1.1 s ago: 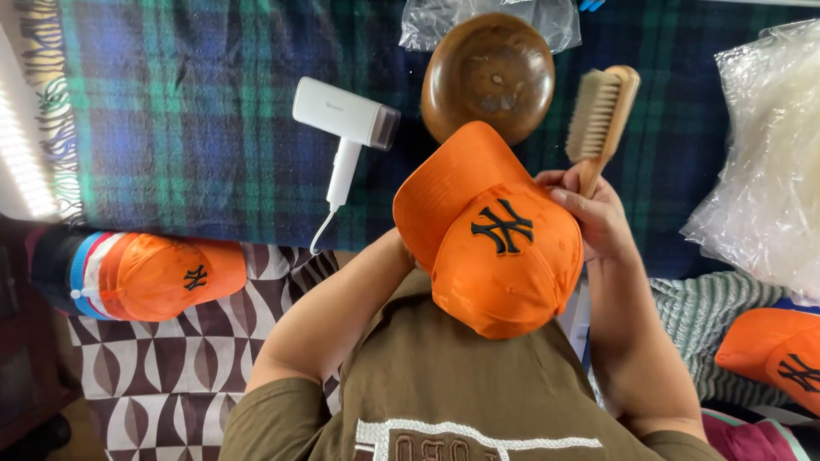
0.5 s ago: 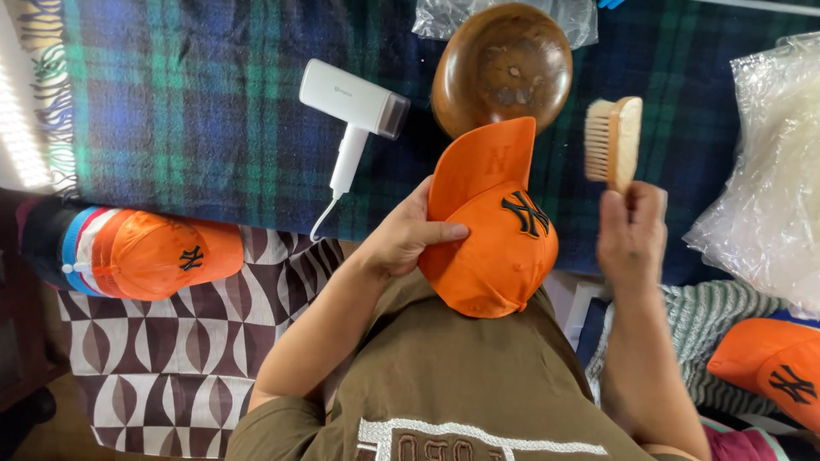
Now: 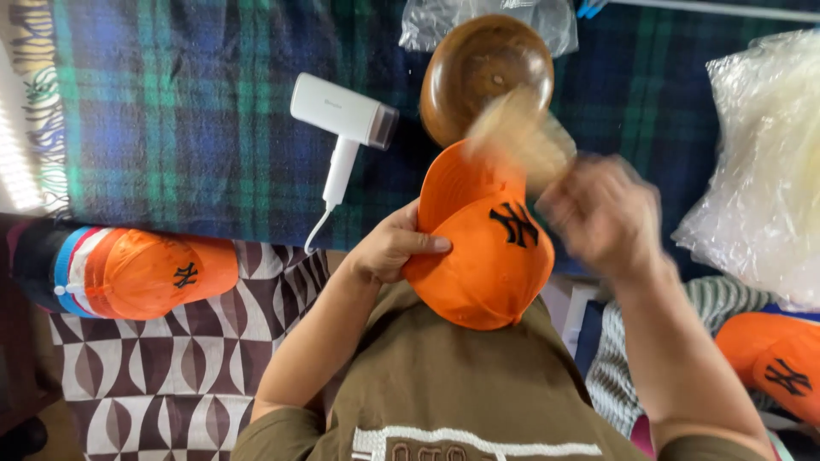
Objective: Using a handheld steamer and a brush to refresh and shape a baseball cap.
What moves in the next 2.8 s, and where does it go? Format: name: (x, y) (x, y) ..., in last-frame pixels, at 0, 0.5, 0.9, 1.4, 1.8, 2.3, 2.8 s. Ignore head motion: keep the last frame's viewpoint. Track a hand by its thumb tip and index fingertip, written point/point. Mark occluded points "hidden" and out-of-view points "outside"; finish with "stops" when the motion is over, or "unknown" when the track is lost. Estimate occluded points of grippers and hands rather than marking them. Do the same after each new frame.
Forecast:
orange baseball cap: (480, 239) (474, 248) (465, 237) (477, 175) (493, 152) (519, 152) (491, 209)
wooden brush: (528, 143) (577, 123) (557, 177) (571, 179) (569, 187) (567, 198) (564, 211)
left hand: (462, 242)/(474, 200) (424, 248)/(446, 205) (415, 245)/(436, 199) (439, 218)/(446, 178) (474, 209)/(464, 169) (465, 236)/(480, 218) (422, 151)/(436, 135)
right hand: (558, 178)/(571, 171) (582, 169)/(598, 175) (570, 205)/(576, 205) (565, 188)/(566, 192) (540, 237)/(547, 193) (576, 223)/(581, 199) (570, 182)/(563, 177)

